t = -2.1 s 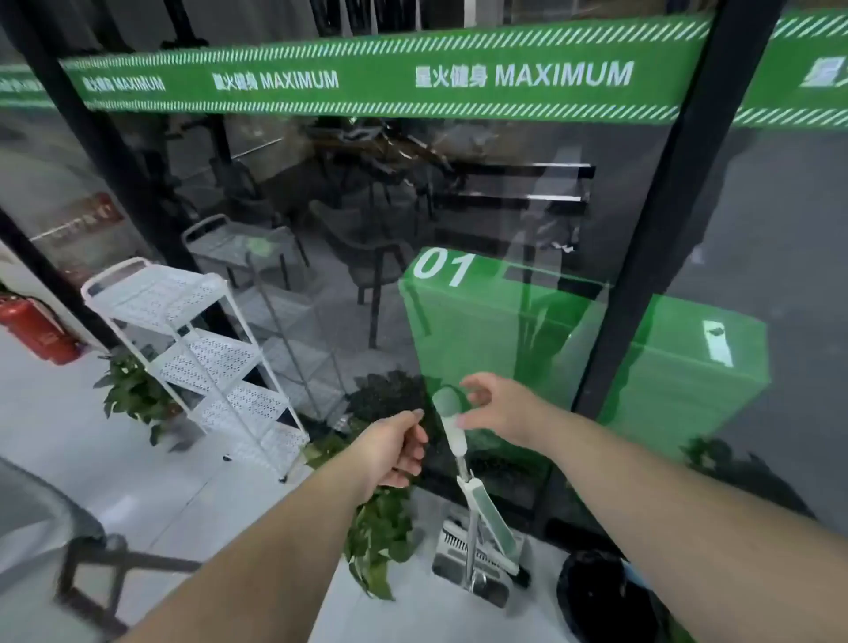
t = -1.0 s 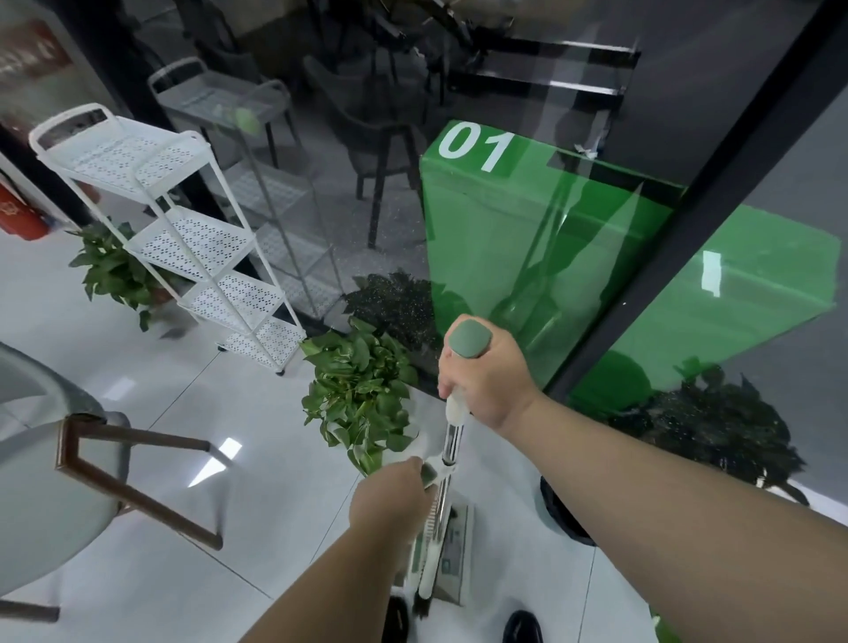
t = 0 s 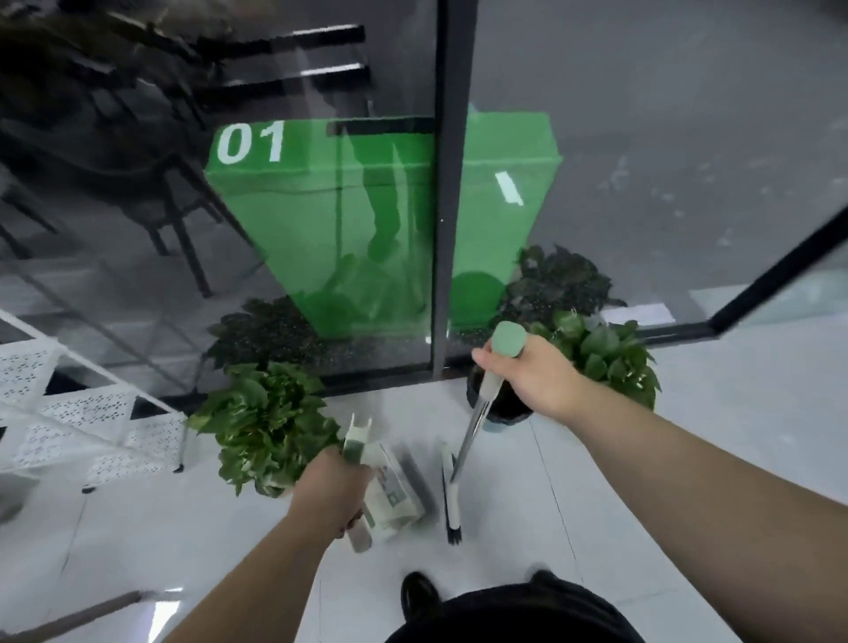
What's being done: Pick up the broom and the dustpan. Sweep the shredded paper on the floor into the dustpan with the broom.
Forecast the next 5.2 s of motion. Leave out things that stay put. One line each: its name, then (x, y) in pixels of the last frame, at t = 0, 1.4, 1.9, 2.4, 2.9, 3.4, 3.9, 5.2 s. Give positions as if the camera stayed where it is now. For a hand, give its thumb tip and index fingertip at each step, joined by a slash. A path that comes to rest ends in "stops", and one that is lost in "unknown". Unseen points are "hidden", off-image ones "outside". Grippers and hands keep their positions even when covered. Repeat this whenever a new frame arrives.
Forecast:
white broom with green-tipped handle: (473, 431) outside outside outside outside outside outside outside
white and green long-handled dustpan: (382, 497) outside outside outside outside outside outside outside
left hand: (355, 475)/(357, 483) outside outside outside outside outside outside outside
right hand: (472, 353)/(484, 366) outside outside outside outside outside outside outside

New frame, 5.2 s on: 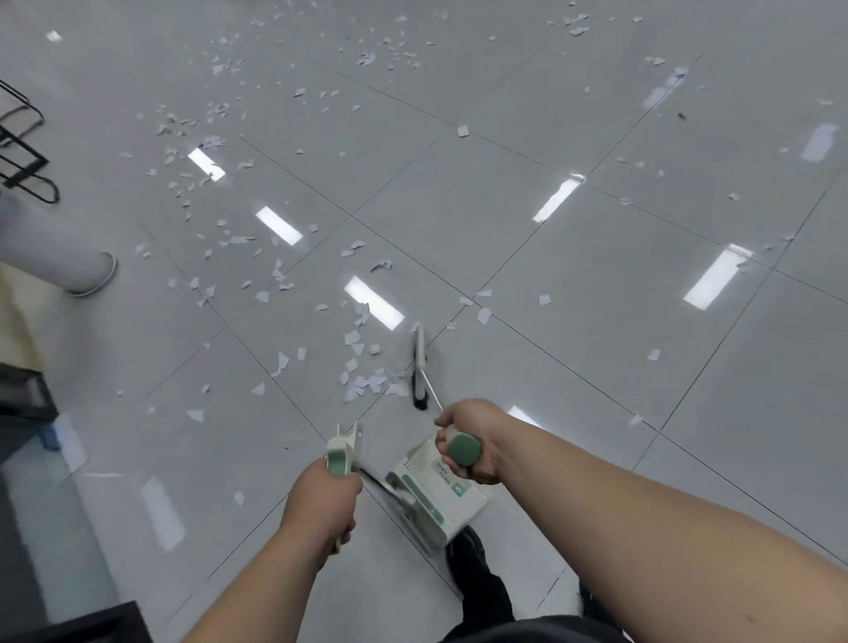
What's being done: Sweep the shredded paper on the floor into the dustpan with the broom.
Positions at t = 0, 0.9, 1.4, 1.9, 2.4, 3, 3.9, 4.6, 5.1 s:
white broom with green-tipped handle: (432, 394) (694, 455) (552, 408) (581, 378) (724, 332) (537, 244) (583, 218) (350, 273) (529, 218)
white and green long-handled dustpan: (435, 493) (487, 443) (501, 477) (446, 449) (512, 376) (545, 330) (487, 326) (374, 340) (445, 309)
left hand: (345, 490)/(346, 486) (414, 420)/(426, 413) (412, 430)/(416, 428) (407, 417)/(410, 418) (454, 350)/(458, 352) (452, 341)/(453, 339) (411, 341)/(413, 339) (314, 344)/(317, 346) (409, 285)/(414, 285)
right hand: (439, 432)/(440, 432) (661, 512)/(656, 509) (559, 464)/(559, 460) (592, 435)/(594, 432) (704, 380)/(699, 375) (557, 282)/(557, 279) (585, 257)/(587, 250) (388, 297)/(390, 294) (550, 255)/(551, 252)

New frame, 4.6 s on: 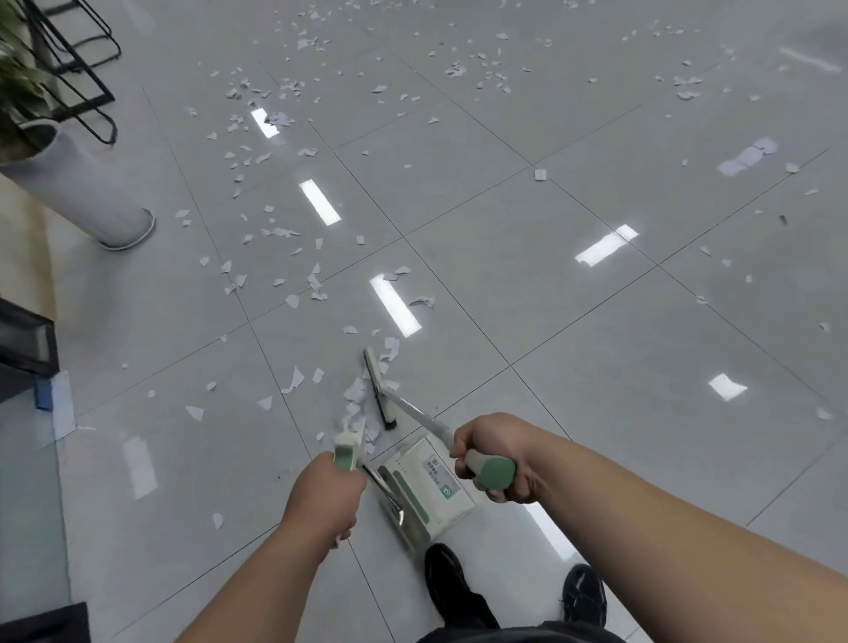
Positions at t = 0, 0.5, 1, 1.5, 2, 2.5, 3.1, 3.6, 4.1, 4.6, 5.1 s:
white broom with green-tipped handle: (416, 414) (668, 418) outside outside outside outside outside outside outside outside outside
white and green long-handled dustpan: (423, 492) (522, 489) outside outside outside outside outside outside outside outside outside
left hand: (350, 482)/(352, 480) (485, 445)/(490, 443) outside outside outside outside outside outside outside outside outside
right hand: (458, 462)/(460, 458) (690, 484)/(689, 477) outside outside outside outside outside outside outside outside outside

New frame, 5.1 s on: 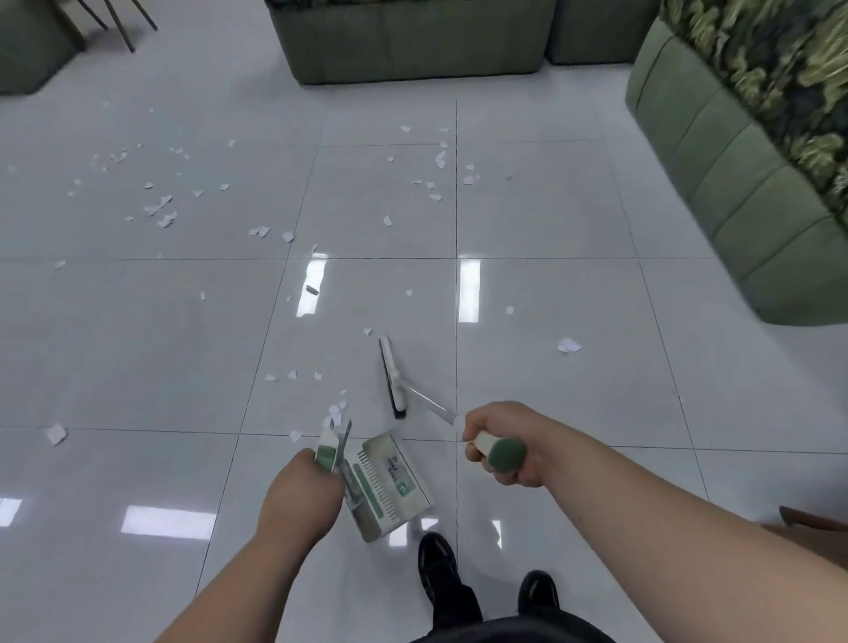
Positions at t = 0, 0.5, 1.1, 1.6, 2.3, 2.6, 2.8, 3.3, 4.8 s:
white broom with green-tipped handle: (429, 403) (637, 378) (840, 392) (679, 317) (594, 243) (496, 254) (417, 254) (289, 272) (413, 100)
white and green long-handled dustpan: (384, 487) (489, 399) (641, 382) (624, 367) (479, 315) (415, 316) (375, 326) (314, 356) (417, 177)
left hand: (320, 480)/(328, 481) (434, 389)/(437, 392) (568, 355)/(572, 356) (542, 355)/(541, 355) (417, 322)/(422, 320) (350, 329)/(353, 327) (315, 343)/(319, 341) (260, 382)/(267, 380) (368, 183)/(368, 187)
right hand: (469, 445)/(469, 436) (641, 436)/(638, 430) (832, 438)/(830, 430) (684, 370)/(682, 363) (605, 284)/(602, 280) (500, 293)/(497, 287) (422, 290)/(419, 282) (325, 277)/(324, 280) (452, 115)/(448, 120)

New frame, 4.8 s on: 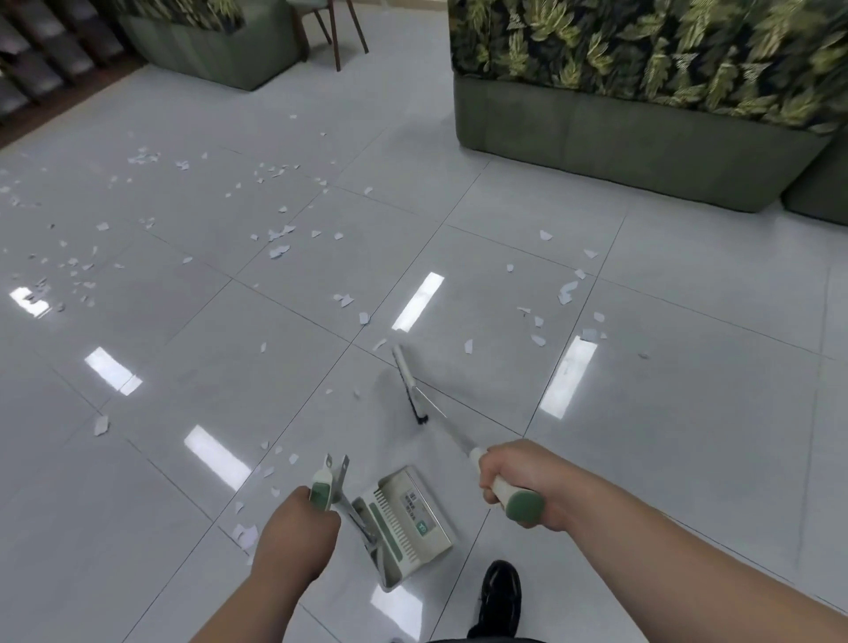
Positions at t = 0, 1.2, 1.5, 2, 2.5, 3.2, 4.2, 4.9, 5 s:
white broom with green-tipped handle: (443, 420) (598, 298) (628, 291) (625, 254) (534, 224) (609, 170) (489, 149) (468, 97) (476, 94)
white and green long-handled dustpan: (403, 525) (459, 307) (472, 294) (508, 270) (518, 278) (534, 236) (446, 178) (449, 178) (454, 176)
left hand: (316, 525)/(320, 521) (425, 292)/(427, 293) (431, 279)/(431, 284) (452, 270)/(451, 271) (452, 282)/(455, 277) (477, 235)/(478, 236) (413, 185)/(414, 185) stops
right hand: (485, 487)/(479, 481) (600, 338)/(601, 334) (628, 328)/(629, 325) (615, 289)/(615, 286) (555, 250)/(548, 249) (626, 201)/(625, 197) (501, 169)/(501, 172) (492, 108)/(489, 106) (499, 107)/(497, 107)

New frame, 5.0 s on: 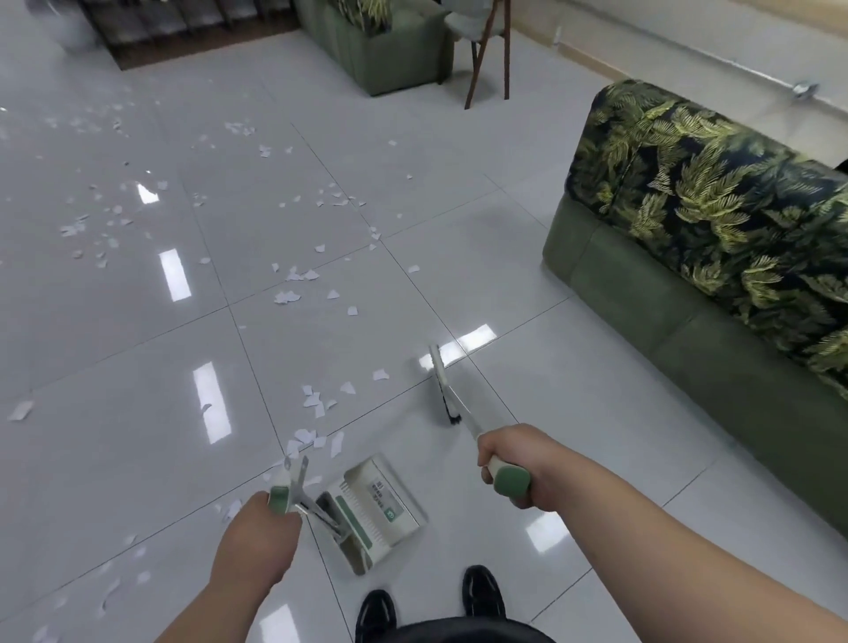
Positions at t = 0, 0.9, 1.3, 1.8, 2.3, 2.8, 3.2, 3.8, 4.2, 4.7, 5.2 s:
white broom with green-tipped handle: (464, 412) (242, 530) outside outside outside outside outside outside outside outside (9, 485)
white and green long-handled dustpan: (370, 513) outside outside outside outside outside outside outside outside outside outside
left hand: (279, 523)/(287, 515) outside outside outside outside outside outside outside outside outside outside
right hand: (484, 466)/(484, 459) (244, 595)/(242, 581) outside outside outside outside outside outside outside outside (26, 525)/(35, 517)

